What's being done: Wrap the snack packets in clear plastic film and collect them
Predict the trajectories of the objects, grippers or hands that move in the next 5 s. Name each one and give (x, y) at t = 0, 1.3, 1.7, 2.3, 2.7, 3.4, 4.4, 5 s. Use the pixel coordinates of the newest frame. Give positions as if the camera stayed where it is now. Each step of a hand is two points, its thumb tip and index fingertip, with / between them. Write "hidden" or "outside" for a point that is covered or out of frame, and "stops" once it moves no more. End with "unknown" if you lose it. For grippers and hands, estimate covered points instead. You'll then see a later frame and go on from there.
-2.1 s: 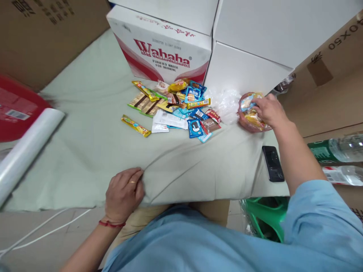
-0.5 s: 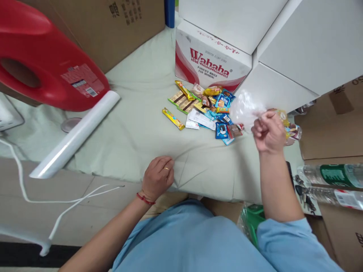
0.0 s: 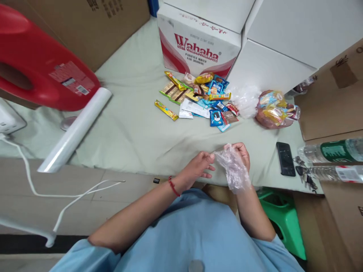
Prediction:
clear plastic film sheet: (234, 166) (217, 161) (211, 159) (196, 154) (193, 156) (198, 152) (191, 147) (193, 154)
left hand: (215, 152)/(212, 160) (185, 142)/(185, 151) (184, 139)/(184, 148) (178, 139)/(180, 150) (186, 161)/(182, 164) (171, 143)/(168, 148) (178, 142)/(187, 139) (154, 197)/(167, 186)
right hand: (229, 149)/(233, 151) (242, 154)/(243, 153) (239, 163)/(236, 159) (201, 165)/(198, 165) (204, 155)/(202, 157) (232, 143)/(230, 147) (199, 138)/(191, 135) (242, 169)/(233, 170)

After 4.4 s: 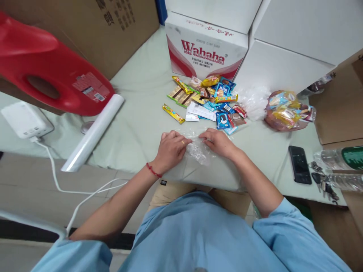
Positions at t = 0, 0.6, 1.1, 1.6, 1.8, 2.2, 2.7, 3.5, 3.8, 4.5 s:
clear plastic film sheet: (197, 149) (199, 157) (201, 155) (198, 154) (198, 154) (198, 154) (198, 154) (199, 161) (200, 156) (197, 146)
yellow cake packet: (210, 81) (210, 81) (210, 81) (210, 81) (208, 80) (206, 129) (198, 148) (199, 154) stops
left hand: (184, 144)/(193, 141) (160, 198)/(172, 188) (182, 155)/(186, 142) (178, 155)/(183, 142) (178, 155)/(182, 142) (178, 155)/(183, 142) (179, 155)/(183, 142) (164, 181)/(179, 174) (168, 172)/(179, 164) (165, 144)/(161, 139)
right hand: (205, 140)/(197, 137) (250, 174)/(240, 174) (222, 164)/(218, 152) (222, 93)/(221, 85) (213, 78)/(212, 75) (211, 120)/(214, 128) (205, 156)/(198, 146) (229, 186)/(223, 180) (232, 170)/(228, 172) (227, 135)/(224, 136)

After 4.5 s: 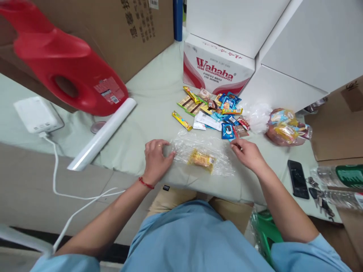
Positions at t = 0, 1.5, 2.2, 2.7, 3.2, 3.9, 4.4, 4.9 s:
clear plastic film sheet: (203, 154) (204, 158) (213, 162) (201, 157) (194, 155) (304, 136) hidden hidden
yellow cake packet: (202, 159) (198, 157) (203, 158) (198, 156) (192, 155) (304, 136) hidden hidden
left hand: (173, 150)/(169, 145) (186, 155)/(182, 156) (203, 176)/(209, 161) (203, 176)/(210, 164) (176, 179)/(185, 177) (178, 162)/(181, 159) stops
right hand: (232, 146)/(229, 146) (198, 172)/(188, 165) (232, 170)/(233, 162) (208, 154)/(204, 156) (182, 164)/(192, 152) (326, 132)/(319, 123) (295, 118)/(293, 122) (279, 106)/(276, 107)

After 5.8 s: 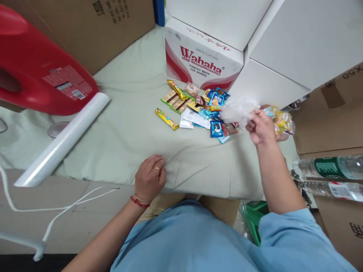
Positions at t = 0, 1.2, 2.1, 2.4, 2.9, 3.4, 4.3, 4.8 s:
clear plastic film sheet: (238, 112) (218, 171) (190, 183) (190, 183) (196, 183) (196, 179) (180, 178) (180, 166)
crumpled plastic film wad: hidden (197, 132) (191, 138) (235, 128) (248, 125) stops
crumpled plastic film ball: hidden (201, 142) (201, 142) (201, 142) (197, 146) (247, 140) (250, 141) (250, 141)
left hand: (161, 166)/(167, 162) (203, 177)/(197, 172) (151, 180)/(155, 180) (150, 176)/(155, 179) (160, 178)/(168, 181) (160, 174)/(166, 174) (134, 178)/(121, 169) (197, 202)/(203, 191)
right hand: (249, 112)/(252, 114) (237, 174)/(235, 172) (193, 145)/(190, 131) (234, 134)/(235, 125) (195, 150)/(192, 138) (241, 147)/(253, 136) (203, 172)/(203, 175) (203, 162)/(204, 164)

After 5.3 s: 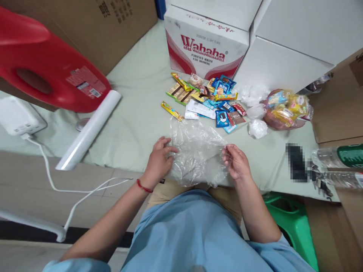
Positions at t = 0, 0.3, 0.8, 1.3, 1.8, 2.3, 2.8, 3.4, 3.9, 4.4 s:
clear plastic film sheet: (197, 153) (198, 152) (209, 154) (193, 154) stops
blue snack packet with white picture: (222, 119) (222, 119) (222, 119) (221, 117) (231, 125) (226, 132) (200, 148) stops
blue snack packet with barcode: (226, 107) (226, 107) (226, 107) (226, 107) (226, 107) (226, 107) (226, 107) (228, 104) (197, 145) (200, 144)
left hand: (171, 157)/(177, 153) (159, 140)/(158, 136) (187, 149)/(190, 137) (188, 150)/(192, 137) (187, 150)/(191, 138) (188, 149)/(190, 137) (184, 147)/(189, 135) (184, 146)/(189, 135) (184, 146)/(188, 136) (180, 146)/(183, 132)
right hand: (226, 144)/(226, 148) (223, 145)/(222, 153) (241, 149)/(242, 154) (219, 116)/(227, 113) (219, 125)/(223, 120) (223, 135)/(223, 125) (216, 128)/(215, 121) (221, 110)/(224, 99) (199, 153)/(195, 139) (208, 158)/(206, 139)

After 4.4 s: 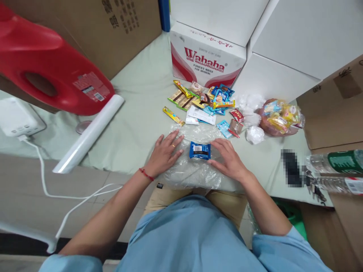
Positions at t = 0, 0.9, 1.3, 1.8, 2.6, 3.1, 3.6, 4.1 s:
clear plastic film sheet: (194, 162) (199, 145) (197, 145) (195, 143) (201, 149) (205, 147) (203, 144) (198, 142)
blue snack packet with white picture: (200, 155) (200, 155) (200, 155) (204, 153) (198, 153) (201, 148) (200, 146) (198, 143)
blue snack packet with barcode: (200, 150) (200, 150) (200, 150) (202, 148) (198, 148) (201, 144) (200, 143) (199, 139)
left hand: (181, 150)/(184, 137) (173, 141)/(173, 141) (179, 155)/(188, 147) (196, 158)/(204, 151) (183, 150)/(180, 149) (204, 161)/(211, 153) (203, 161)/(210, 154) (175, 172)/(184, 168)
right hand: (208, 162)/(207, 144) (225, 144)/(224, 147) (213, 128)/(211, 126) (204, 132)/(203, 133) (203, 158)/(194, 156) (220, 156)/(212, 151) (213, 142)/(212, 142) (183, 156)/(187, 147)

